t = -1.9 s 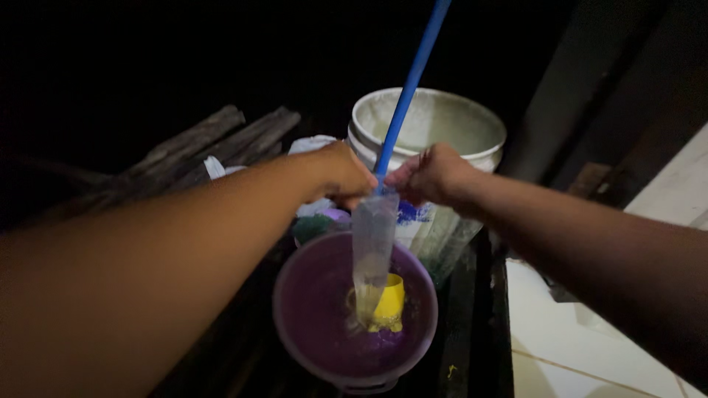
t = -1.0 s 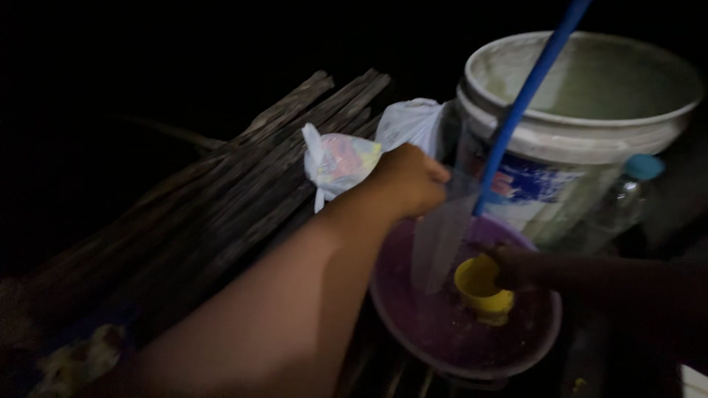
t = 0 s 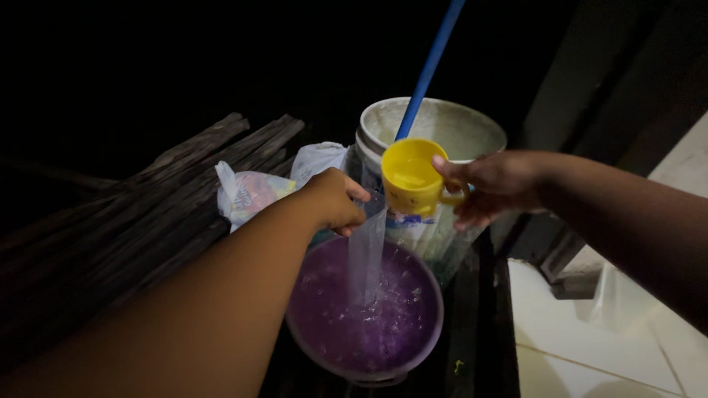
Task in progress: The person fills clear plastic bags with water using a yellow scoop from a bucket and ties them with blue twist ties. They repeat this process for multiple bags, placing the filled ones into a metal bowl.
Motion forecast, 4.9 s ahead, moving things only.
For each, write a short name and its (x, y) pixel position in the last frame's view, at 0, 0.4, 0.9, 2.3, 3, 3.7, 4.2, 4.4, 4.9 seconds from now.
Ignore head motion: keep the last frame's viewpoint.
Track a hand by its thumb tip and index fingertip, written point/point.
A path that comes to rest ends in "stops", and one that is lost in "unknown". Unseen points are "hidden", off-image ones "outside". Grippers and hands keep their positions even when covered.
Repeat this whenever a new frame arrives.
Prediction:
long clear plastic bag: (366, 252) (364, 259) (360, 263) (349, 262) (353, 265) (352, 262) (351, 264) stops
yellow plastic cup: (415, 177) (400, 148) (414, 91) (390, 295) (395, 152) (391, 127) (393, 117) (391, 122) (400, 310)
left hand: (357, 223)/(365, 198) (366, 221)/(372, 200) (363, 224)/(366, 201) (345, 240)/(347, 213) (357, 234)/(355, 210) (350, 227)/(356, 210) (354, 229)/(358, 214) (352, 231)/(357, 214) (346, 232)/(330, 201)
right hand: (435, 160)/(443, 197) (417, 139)/(436, 166) (430, 91)/(454, 120) (419, 287)/(421, 314) (430, 142)/(440, 178) (429, 115)/(435, 146) (425, 109)/(435, 123) (426, 117)/(430, 145) (403, 273)/(413, 263)

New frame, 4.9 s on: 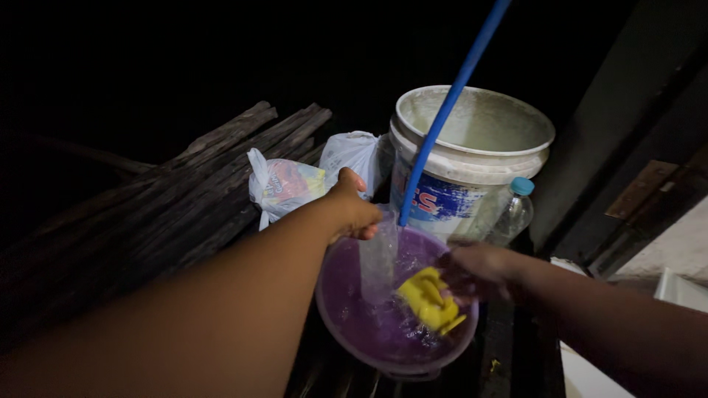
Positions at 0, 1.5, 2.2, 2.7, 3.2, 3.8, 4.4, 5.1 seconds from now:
long clear plastic bag: (378, 254) (478, 277) (427, 236) (474, 234) (483, 214) (496, 235) (497, 254) (459, 306)
yellow plastic cup: (430, 300) (452, 357) stops
left hand: (376, 217)/(359, 185) (493, 146)/(515, 170) (386, 90)/(399, 95) (392, 90)/(385, 85) (384, 59)/(376, 62) (399, 81)/(393, 75) (415, 117)/(433, 121) (381, 269)/(385, 283)
right hand: (433, 262)/(442, 252) (485, 115)/(472, 132) (444, 206)/(412, 236) (510, 184)/(409, 242) (524, 148)/(400, 228) (567, 215)/(442, 260) (505, 244)/(454, 266) (484, 380)/(475, 280)

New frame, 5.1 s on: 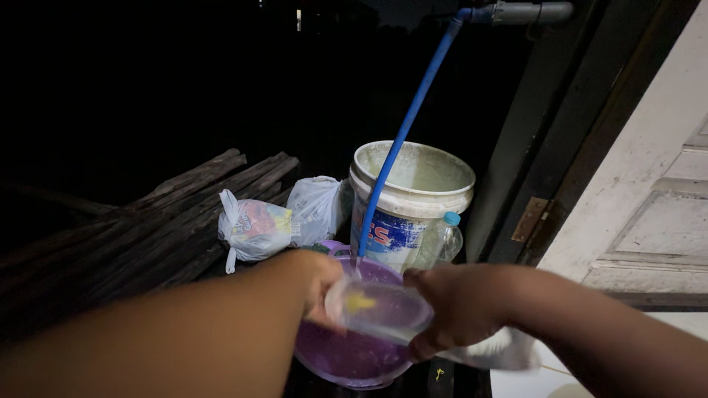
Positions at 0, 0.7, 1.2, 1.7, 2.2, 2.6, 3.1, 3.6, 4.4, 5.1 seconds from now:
long clear plastic bag: (407, 317) (361, 259) (367, 237) (330, 218) (411, 228) (562, 266) (666, 316) outside outside outside
left hand: (347, 293)/(350, 305) (357, 154)/(363, 176) (349, 141)/(363, 165) (330, 129)/(343, 155) (435, 137)/(443, 154) (571, 175)/(581, 191) (657, 246)/(667, 263) outside outside outside
right hand: (414, 362)/(413, 291) (434, 263)/(430, 272) (449, 50)/outside outside (442, 137)/(440, 155) (600, 168)/(586, 165) outside outside outside outside

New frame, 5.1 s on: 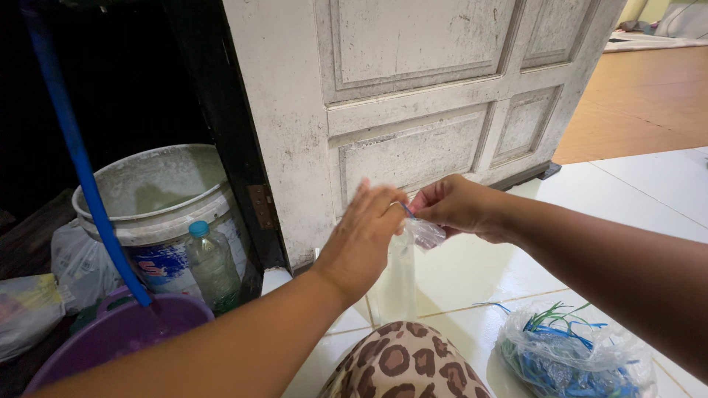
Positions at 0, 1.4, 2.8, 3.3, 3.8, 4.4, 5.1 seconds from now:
long clear plastic bag: (394, 271) (481, 149) (73, 149) (117, 286) (226, 103) (230, 295) (222, 349)
blue twist tie: (407, 210) (447, 156) (40, 77) (76, 64) (30, 67) (209, 246) (268, 255)
left hand: (387, 228)/(401, 219) (513, 57)/(511, 83) outside (10, 21)/outside outside (200, 230)/(198, 241) (257, 273)/(244, 295)
right hand: (411, 214)/(412, 221) (434, 157)/(435, 136) outside (114, 114)/(121, 129) (12, 125)/(18, 115) (203, 248)/(197, 264) (264, 254)/(261, 267)

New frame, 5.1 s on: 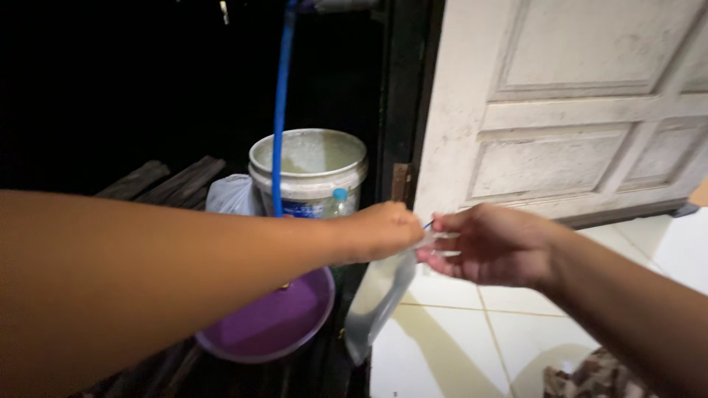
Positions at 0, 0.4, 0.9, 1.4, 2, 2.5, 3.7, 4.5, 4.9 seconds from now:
long clear plastic bag: (382, 293) (431, 307) (442, 312) (440, 313) (438, 304) (442, 303) (442, 304) (446, 306) (450, 305)
blue twist tie: (428, 226) (446, 222) (455, 233) (447, 230) (442, 232) (463, 226) (451, 234) (452, 242) (460, 239)
left hand: (419, 238)/(403, 255) (446, 240)/(427, 252) (452, 266)/(445, 267) (451, 268)/(447, 267) (421, 231)/(428, 235) (456, 234)/(436, 241) (454, 239)/(447, 239) (455, 230)/(448, 232) (467, 233)/(462, 229)
right hand: (434, 222)/(433, 230) (441, 209)/(438, 224) (454, 227)/(448, 237) (457, 229)/(448, 236) (450, 242)/(452, 245) (466, 231)/(461, 236) (460, 239)/(461, 230) (459, 240)/(462, 249) (470, 241)/(469, 240)

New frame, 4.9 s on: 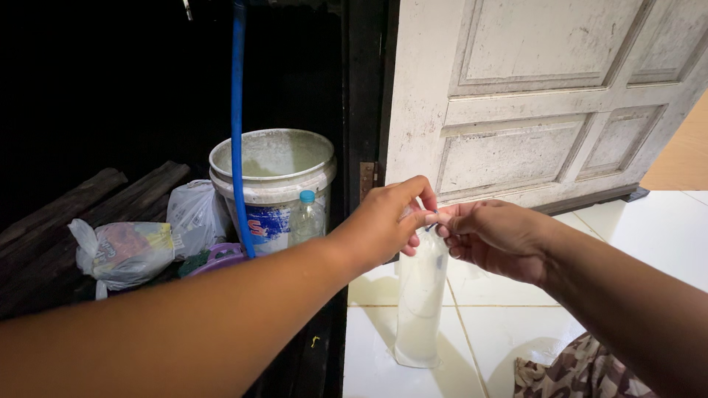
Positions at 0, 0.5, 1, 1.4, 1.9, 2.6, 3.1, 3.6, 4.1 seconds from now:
blue twist tie: (431, 224) (418, 235) (426, 247) (425, 234) (430, 227) (461, 232) (463, 231) (439, 228) (419, 237)
left hand: (437, 218)/(432, 214) (409, 218)/(409, 213) (409, 216)/(407, 219) (416, 216)/(413, 218) (437, 212)/(433, 216) (459, 234)/(452, 233) (456, 230)/(449, 223) (439, 215)/(431, 216) (412, 229)/(407, 224)
right hand: (442, 226)/(440, 226) (458, 253)/(450, 254) (439, 227)/(426, 228) (448, 256)/(437, 254) (439, 231)/(446, 228) (461, 221)/(461, 223) (461, 229)/(467, 239) (448, 226)/(454, 230) (435, 245)/(437, 248)

